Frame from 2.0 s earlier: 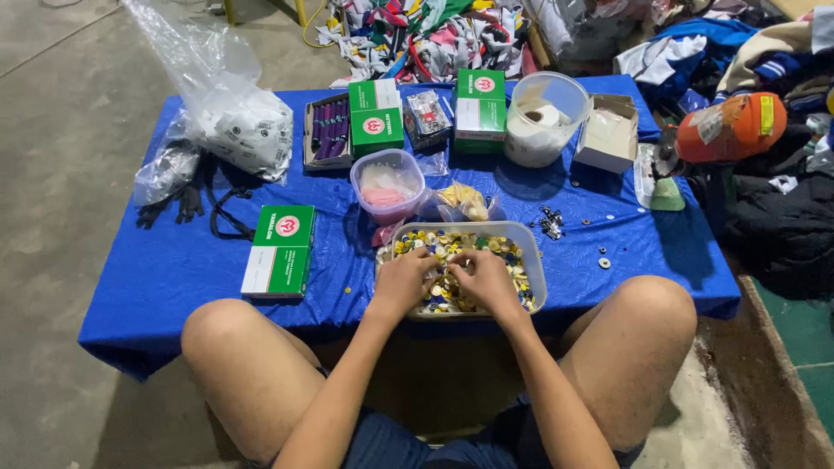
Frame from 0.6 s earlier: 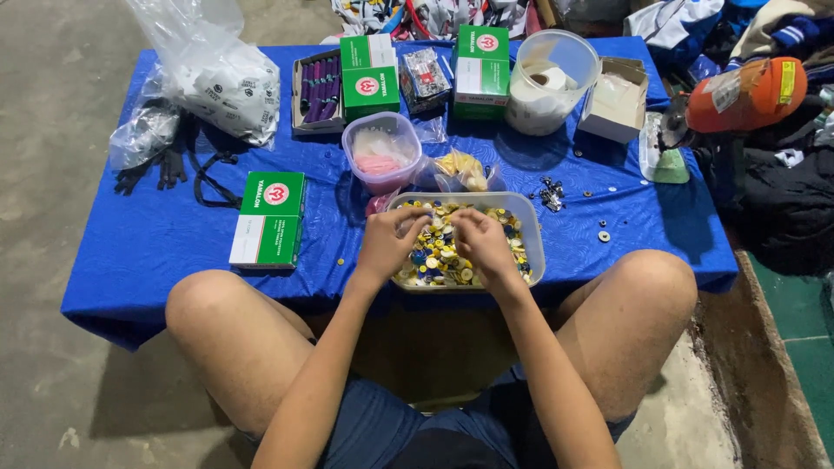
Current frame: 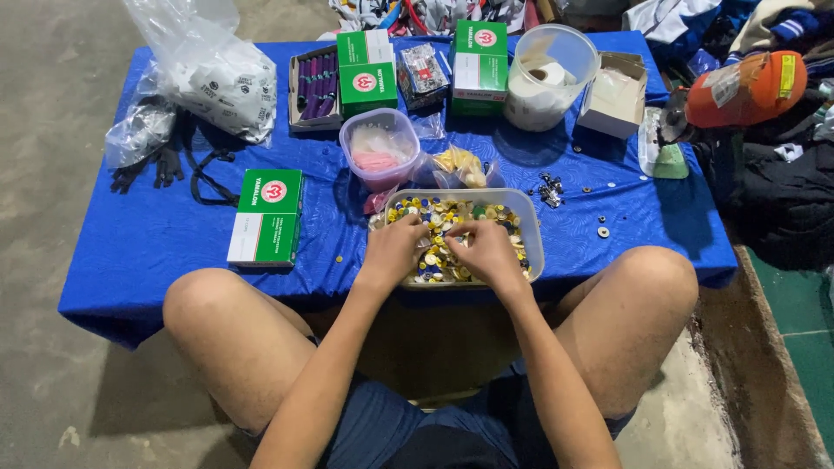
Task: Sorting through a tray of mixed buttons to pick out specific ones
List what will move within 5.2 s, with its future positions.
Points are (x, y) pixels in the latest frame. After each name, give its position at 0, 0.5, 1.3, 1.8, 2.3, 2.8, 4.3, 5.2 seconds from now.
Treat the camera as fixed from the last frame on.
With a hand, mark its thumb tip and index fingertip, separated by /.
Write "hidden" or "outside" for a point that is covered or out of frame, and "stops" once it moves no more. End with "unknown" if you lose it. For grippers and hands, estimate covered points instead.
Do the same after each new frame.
small clear plastic bag: (420, 242) (401, 225) (398, 223) (414, 230) (416, 231) (409, 225) (432, 227) (433, 232)
handful of yellow buttons: (468, 231) (465, 233) (468, 230) (470, 229) hidden hidden (482, 213) hidden
left hand: (423, 248)/(427, 240) (432, 228)/(429, 218) (413, 224)/(418, 217) (414, 231)/(418, 227) (414, 233)/(418, 226) (425, 228)/(425, 219) (454, 246)/(435, 176) (458, 244)/(431, 172)
right hand: (444, 242)/(445, 238) (463, 218)/(457, 223) (440, 236)/(440, 235) (468, 209)/(456, 213) (431, 243)/(429, 235) (438, 222)/(436, 221) (506, 188)/(474, 185) (466, 204)/(436, 180)

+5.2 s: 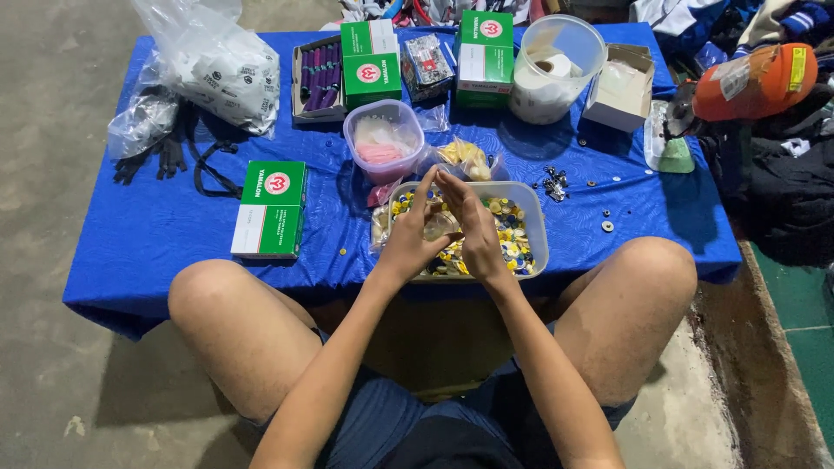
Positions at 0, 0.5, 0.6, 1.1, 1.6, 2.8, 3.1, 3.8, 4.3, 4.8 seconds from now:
small clear plastic bag: (438, 224) (435, 217) (434, 215) (398, 197) (414, 209) (418, 215) (415, 212) (431, 221) stops
left hand: (462, 237)/(436, 163) (461, 226)/(435, 159) (458, 228)/(431, 160) (386, 170)/(374, 155) (443, 204)/(437, 186) (441, 215)/(440, 200) (437, 211)/(437, 195) (452, 226)/(450, 190) (446, 238)/(447, 191) (445, 241)/(445, 192)
right hand: (472, 195)/(441, 171) (472, 206)/(453, 160) (485, 203)/(463, 156) (487, 215)/(483, 207) (501, 267)/(500, 254) (450, 219)/(442, 207) (451, 218)/(447, 205) (455, 209)/(454, 196) (456, 219)/(456, 204) (463, 215)/(461, 198)

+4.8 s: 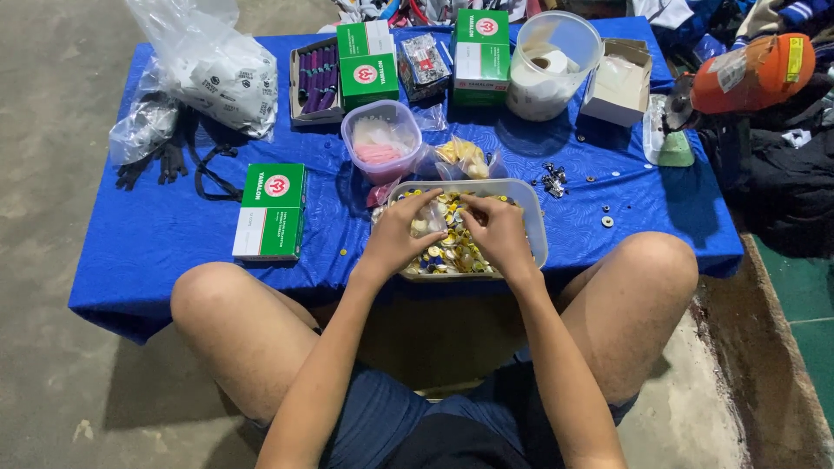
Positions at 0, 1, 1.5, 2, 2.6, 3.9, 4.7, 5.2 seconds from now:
left hand: (444, 239)/(443, 191) (451, 240)/(446, 188) (423, 197)/(435, 180) (443, 216)/(427, 187) (438, 229)/(429, 211) (426, 232)/(429, 210) (433, 226)/(430, 203) (437, 229)/(441, 207)
right hand: (461, 213)/(459, 197) (454, 215)/(444, 199) (481, 226)/(478, 220) (486, 236)/(481, 230) (460, 233)/(448, 229) (446, 227)/(441, 223) (445, 229)/(440, 214) (453, 229)/(440, 207)

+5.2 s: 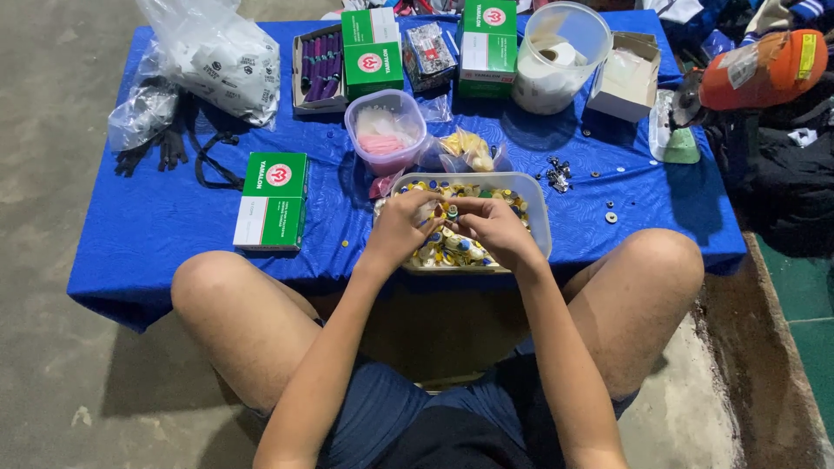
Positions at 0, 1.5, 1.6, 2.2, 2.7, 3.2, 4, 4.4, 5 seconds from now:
left hand: (440, 222)/(445, 200) (416, 217)/(426, 203) (416, 222)/(426, 209) (424, 224)/(427, 212) (424, 223)/(426, 215) (429, 209)/(428, 200) (425, 207)/(424, 198) (426, 202)/(427, 198) (444, 203)/(443, 201)
right hand: (457, 222)/(444, 199) (442, 231)/(435, 224) (443, 244)/(434, 238) (447, 227)/(442, 209) (445, 219)/(442, 213) (439, 223)/(442, 210) (458, 225)/(454, 215) (450, 222)/(451, 219) (446, 204)/(439, 196)

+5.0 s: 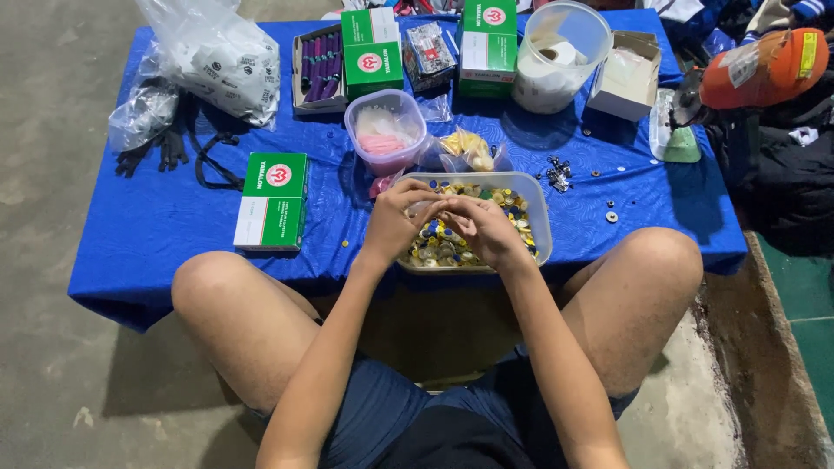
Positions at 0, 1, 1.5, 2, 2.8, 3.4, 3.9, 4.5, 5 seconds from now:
small clear plastic bag: (417, 208) (427, 220) (428, 218) (409, 203) (408, 203) (407, 203) (409, 204) (421, 200) (438, 214)
left hand: (443, 202)/(443, 200) (428, 223)/(431, 212) (427, 219)/(432, 213) (438, 192)/(440, 190) (440, 195)/(442, 188) (435, 194)/(437, 187) (442, 196)/(443, 190) (445, 191)/(444, 177) (452, 232)/(453, 170)
right hand: (446, 203)/(438, 195) (443, 222)/(439, 217) (438, 221)/(435, 215) (439, 200)/(440, 194) (437, 203)/(438, 189) (450, 195)/(452, 187) (442, 203)/(443, 190) (449, 194)/(452, 182) (453, 209)/(448, 195)

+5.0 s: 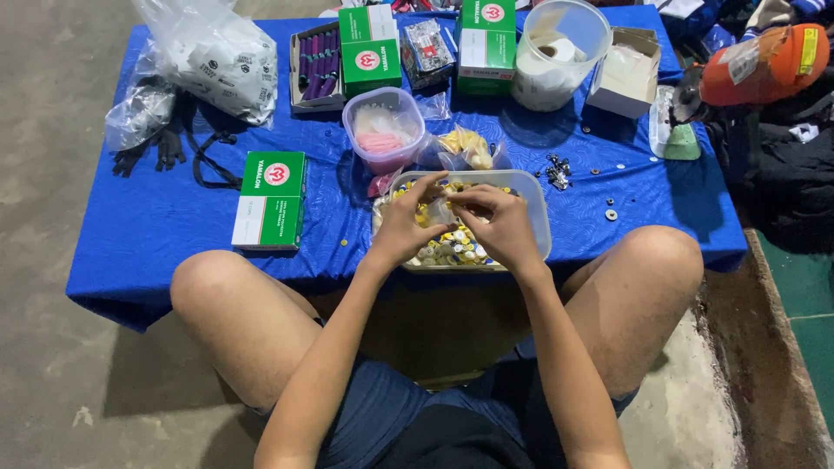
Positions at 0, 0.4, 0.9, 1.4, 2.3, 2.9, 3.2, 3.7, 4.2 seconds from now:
small clear plastic bag: (437, 212) (438, 212) (419, 198) (417, 198) (428, 201) (430, 221) (429, 221) (431, 223) (422, 207)
left hand: (451, 230)/(451, 168) (453, 231)/(452, 170) (435, 192)/(439, 179) (440, 197)/(427, 179) (449, 195)/(443, 190) (439, 242)/(432, 218) (434, 227)/(432, 220) (434, 229)/(435, 221) (442, 212)/(437, 201)
right hand: (451, 207)/(447, 193) (460, 211)/(444, 191) (461, 196)/(450, 185) (452, 236)/(446, 227) (543, 466)/(509, 425) (459, 233)/(460, 217) (457, 233)/(451, 224) (450, 232)/(445, 227) (445, 214)/(438, 207)

